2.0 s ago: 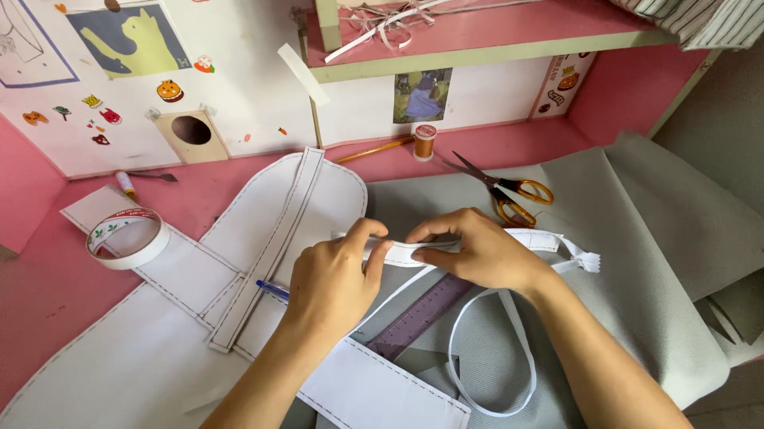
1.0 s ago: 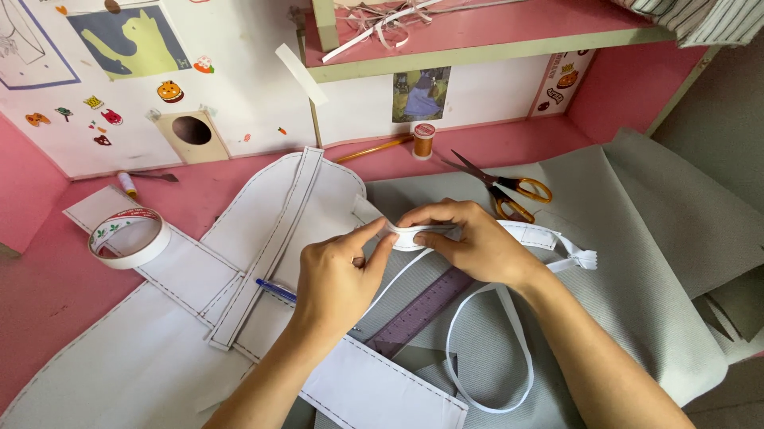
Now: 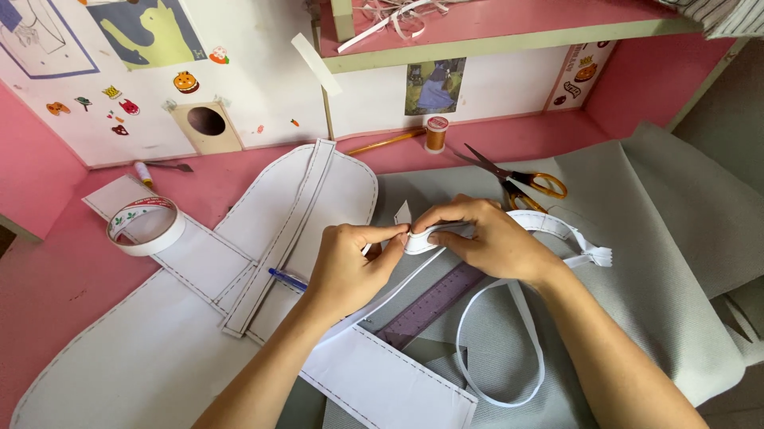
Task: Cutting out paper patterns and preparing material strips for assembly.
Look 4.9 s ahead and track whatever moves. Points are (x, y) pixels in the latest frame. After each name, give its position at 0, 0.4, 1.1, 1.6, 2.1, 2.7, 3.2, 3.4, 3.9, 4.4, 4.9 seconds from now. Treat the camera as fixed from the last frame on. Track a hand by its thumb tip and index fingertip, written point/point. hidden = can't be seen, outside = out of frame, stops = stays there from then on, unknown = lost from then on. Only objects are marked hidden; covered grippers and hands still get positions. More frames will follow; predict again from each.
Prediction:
grey fabric and paper strip with white zipper: (430, 236) (427, 236) (443, 245) (465, 254) (462, 249) (450, 255) (447, 253) (444, 253) (441, 244) (433, 198) (440, 187)
left hand: (397, 237)/(413, 225) (394, 232)/(405, 229) outside (456, 81)/(450, 96) (432, 275)/(418, 289) (415, 268)/(418, 261) (410, 258)/(414, 258) (409, 256)/(413, 257) (397, 250)/(403, 238) (394, 242)/(406, 244) (416, 249)/(424, 253)
right hand: (426, 238)/(408, 232) (428, 236)/(407, 229) (423, 248)/(404, 233) (465, 176)/(441, 195) (470, 173)/(445, 201) (458, 252)/(434, 236) (454, 253)/(446, 247) (448, 252)/(441, 244) (463, 244)/(456, 236) (477, 177)/(477, 172) (481, 168)/(486, 163)

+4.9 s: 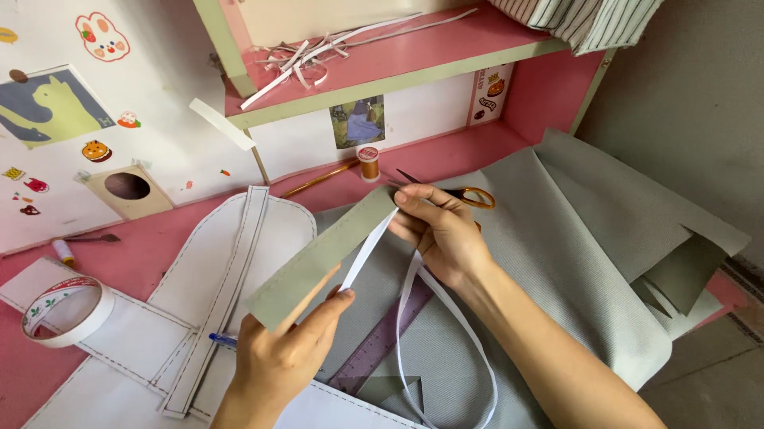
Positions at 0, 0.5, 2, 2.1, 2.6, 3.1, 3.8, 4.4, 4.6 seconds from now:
grey fabric and paper strip with white zipper: (358, 226) (384, 235) (368, 254) (367, 255) (365, 260) (367, 260) (374, 261) stops
left hand: (342, 293)/(348, 296) (315, 340)/(300, 339) (376, 238)/(376, 244) (384, 237)/(385, 244) (387, 247)/(378, 244) (393, 246)/(384, 244) (406, 258)/(380, 272) stops
right hand: (400, 198)/(403, 193) (418, 196)/(415, 180) (378, 231)/(379, 197) (377, 231)/(379, 198) (377, 231)/(379, 200) (377, 230)/(382, 189) (383, 222)/(388, 186) stops

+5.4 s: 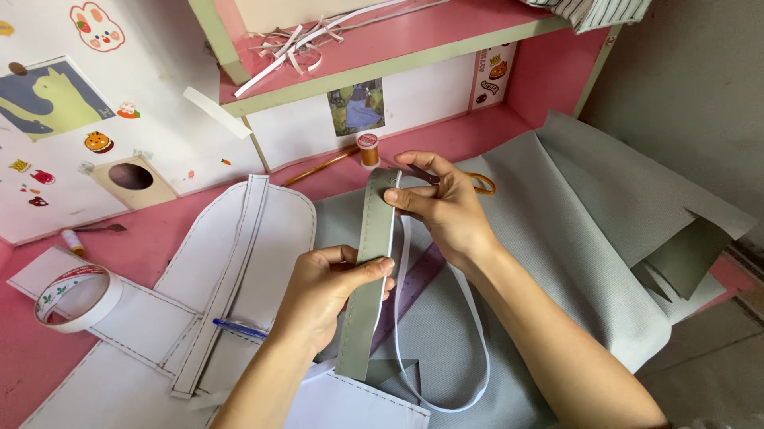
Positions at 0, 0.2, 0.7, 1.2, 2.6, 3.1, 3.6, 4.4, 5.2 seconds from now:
grey fabric and paper strip with white zipper: (376, 244) (376, 238) (381, 233) (383, 233) (387, 240) (380, 232) (370, 220) (350, 211) (333, 240)
left hand: (403, 262)/(380, 276) (402, 265)/(377, 280) (388, 274)/(366, 288) (388, 283)/(359, 296) (393, 311)/(368, 310) (369, 308)/(366, 296) (346, 268)/(354, 273) (289, 267)/(283, 273) (320, 267)/(320, 264)
right hand: (389, 193)/(399, 161) (391, 191)/(403, 158) (399, 182)/(413, 152) (407, 177)/(421, 147) (412, 172)/(425, 146) (415, 169)/(429, 140) (398, 185)/(413, 149) (402, 181)/(419, 153) (351, 232)/(347, 191)

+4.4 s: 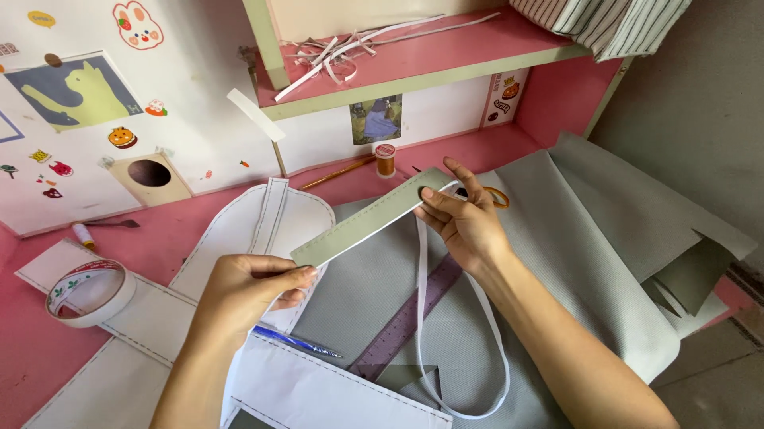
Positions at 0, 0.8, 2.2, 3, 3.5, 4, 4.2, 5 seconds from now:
grey fabric and paper strip with white zipper: (376, 217) (362, 244) (364, 239) (366, 238) (373, 237) (354, 269) stops
left hand: (315, 269)/(307, 275) (352, 269)/(350, 266) (312, 306)/(306, 308) (351, 292)/(331, 231) (337, 271)/(343, 256) (347, 276)/(343, 257) (352, 281)/(347, 258) (344, 277)/(355, 269)
right hand: (427, 190)/(442, 164) (380, 237)/(375, 197) (432, 186)/(443, 159) (410, 199)/(412, 192) (422, 186)/(422, 187) (362, 271)/(350, 257) (362, 272)/(348, 260) (367, 271)/(357, 270)

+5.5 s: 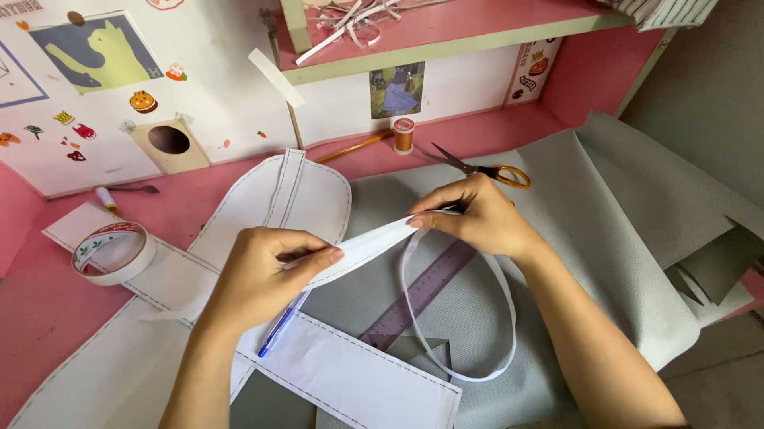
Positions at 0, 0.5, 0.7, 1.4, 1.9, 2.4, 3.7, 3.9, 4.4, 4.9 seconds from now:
grey fabric and paper strip with white zipper: (372, 243) (351, 226) (352, 221) (351, 214) (364, 245) (374, 295) (373, 264) (375, 277) (348, 248) (350, 249)
sewing needle with thread: hidden hidden hidden hidden hidden (455, 202) (446, 219) (425, 225) (368, 243) (357, 242)
left hand: (333, 254)/(340, 262) (270, 246)/(279, 233) (260, 248)/(268, 219) (241, 233)/(252, 219) (357, 248)/(351, 212) (351, 287)/(364, 289) (346, 271)/(363, 263) (356, 280)/(371, 270) (340, 260)/(345, 254) (342, 252)/(345, 246)
right hand: (410, 226)/(403, 217) (434, 205)/(422, 190) (436, 196)/(424, 185) (439, 185)/(434, 180) (387, 240)/(376, 227) (476, 153)/(469, 149) (507, 124)/(491, 124) (481, 140)/(466, 136) (377, 250)/(366, 252) (371, 247)/(359, 254)

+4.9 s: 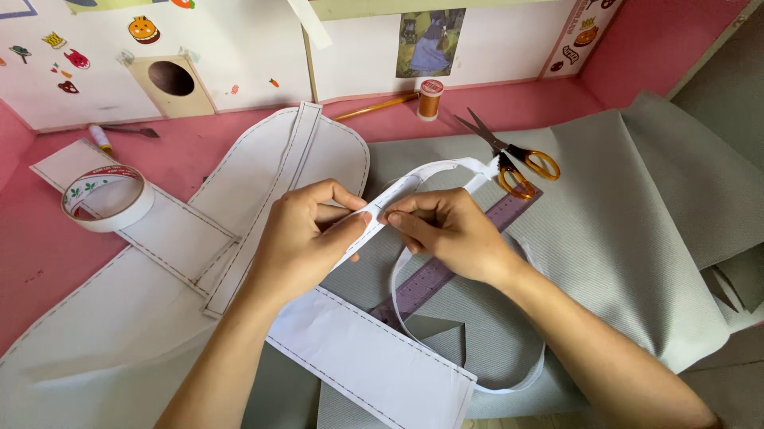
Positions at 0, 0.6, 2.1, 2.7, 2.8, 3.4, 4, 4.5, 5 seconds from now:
grey fabric and paper strip with white zipper: (370, 219) (373, 218) (379, 194) (375, 194) (383, 199) (392, 209) (390, 210) (397, 217) (383, 225)
sewing needle with thread: (380, 212) (385, 215) (372, 197) (415, 157) (420, 172) (407, 206) (404, 211) (405, 213) (398, 215)
left hand: (362, 221)/(364, 216) (367, 221)/(369, 215) (354, 198)/(361, 201) (363, 204)/(364, 214) (370, 210)/(373, 219) (381, 213)/(386, 221) (381, 216)/(387, 219) (388, 214)/(392, 222) (375, 220)/(380, 217)
right hand: (393, 219)/(379, 225) (396, 223)/(381, 227) (387, 213)/(388, 224) (435, 178)/(426, 157) (439, 178)/(426, 167) (419, 193)/(406, 207) (420, 198)/(408, 214) (416, 201)/(403, 211) (404, 193)/(395, 204)

